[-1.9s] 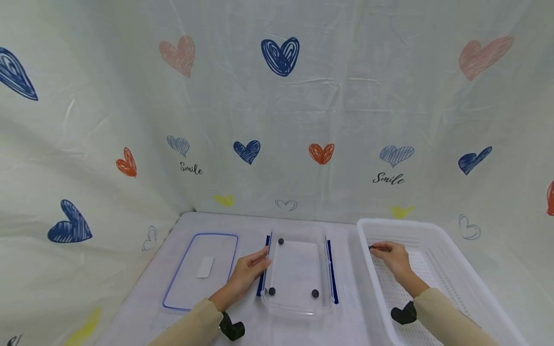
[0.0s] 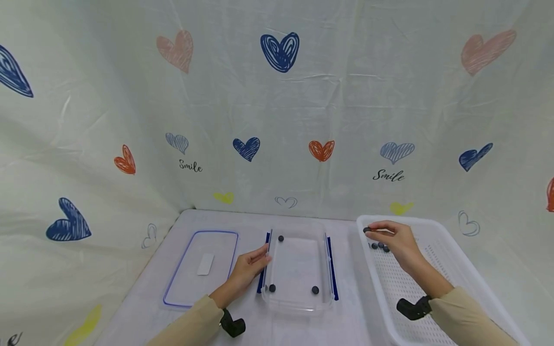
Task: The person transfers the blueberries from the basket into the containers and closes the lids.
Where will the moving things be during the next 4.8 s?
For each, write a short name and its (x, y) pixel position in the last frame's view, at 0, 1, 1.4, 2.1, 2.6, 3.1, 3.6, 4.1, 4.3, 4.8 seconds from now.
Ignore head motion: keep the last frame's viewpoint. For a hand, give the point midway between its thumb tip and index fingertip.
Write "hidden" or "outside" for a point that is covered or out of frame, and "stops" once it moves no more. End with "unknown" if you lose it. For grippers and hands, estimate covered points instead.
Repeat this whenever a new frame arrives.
blueberry: (366, 230) (331, 231) (322, 237) (299, 278) stops
right hand: (367, 232) (331, 235) (322, 240) (319, 244) (336, 234) (359, 228) (380, 232) (389, 237) (389, 239) (390, 245)

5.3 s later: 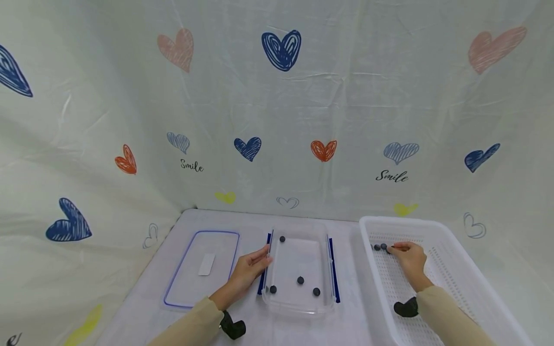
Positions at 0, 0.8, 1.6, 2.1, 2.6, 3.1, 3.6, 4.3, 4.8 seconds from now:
blueberry: (389, 251) (388, 251) (388, 251) (389, 250) (389, 248) (389, 242) (389, 239) (373, 234) (351, 232)
right hand: (393, 251) (392, 255) (392, 254) (392, 254) (392, 250) (390, 243) (389, 239) (375, 234) (354, 231)

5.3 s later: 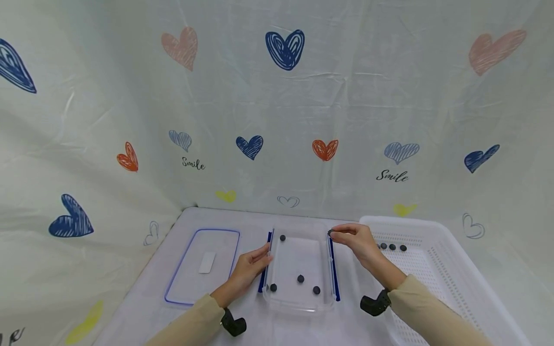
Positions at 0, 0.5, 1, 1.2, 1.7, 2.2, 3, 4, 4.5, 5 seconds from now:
blueberry: (331, 234) (315, 242) (311, 247) (283, 270) stops
right hand: (331, 234) (316, 244) (311, 248) (312, 248) (325, 240) (347, 234) (383, 231) (403, 239) (407, 241) (406, 246)

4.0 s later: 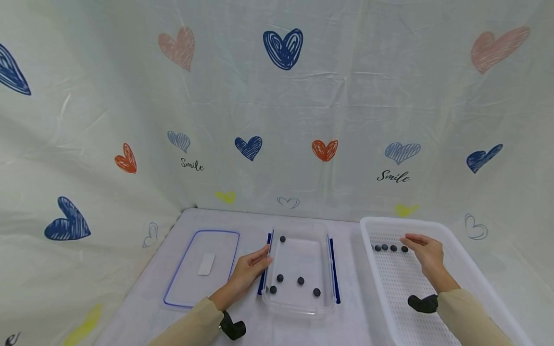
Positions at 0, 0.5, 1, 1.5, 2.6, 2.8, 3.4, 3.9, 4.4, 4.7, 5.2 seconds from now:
blueberry: (404, 249) (404, 249) (404, 249) (404, 248) (403, 247) (405, 246) (407, 243) (406, 239) (400, 233) (392, 231) (375, 228)
right hand: (404, 240) (409, 242) (408, 247) (407, 252) (408, 253) (410, 252) (410, 245) (407, 241) (404, 234) (396, 232) (379, 230)

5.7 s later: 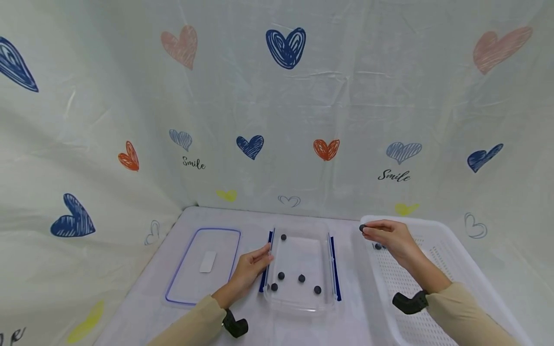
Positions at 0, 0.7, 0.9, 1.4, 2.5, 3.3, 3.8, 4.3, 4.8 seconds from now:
blueberry: (363, 228) (334, 242) (328, 244) (287, 271) stops
right hand: (364, 230) (336, 242) (330, 245) (329, 247) (374, 234) (389, 237) (399, 238) (399, 244) (396, 248)

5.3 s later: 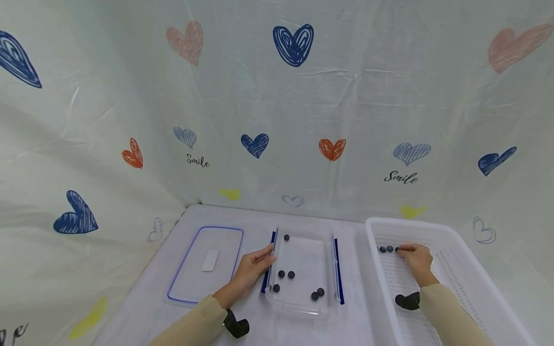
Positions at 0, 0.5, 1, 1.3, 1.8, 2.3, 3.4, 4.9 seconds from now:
blueberry: (397, 249) (400, 248) (404, 245) (405, 243) (398, 239) (386, 232) (349, 228) (301, 268)
right hand: (402, 254) (404, 253) (407, 250) (408, 247) (400, 242) (387, 235) (350, 231) (326, 241)

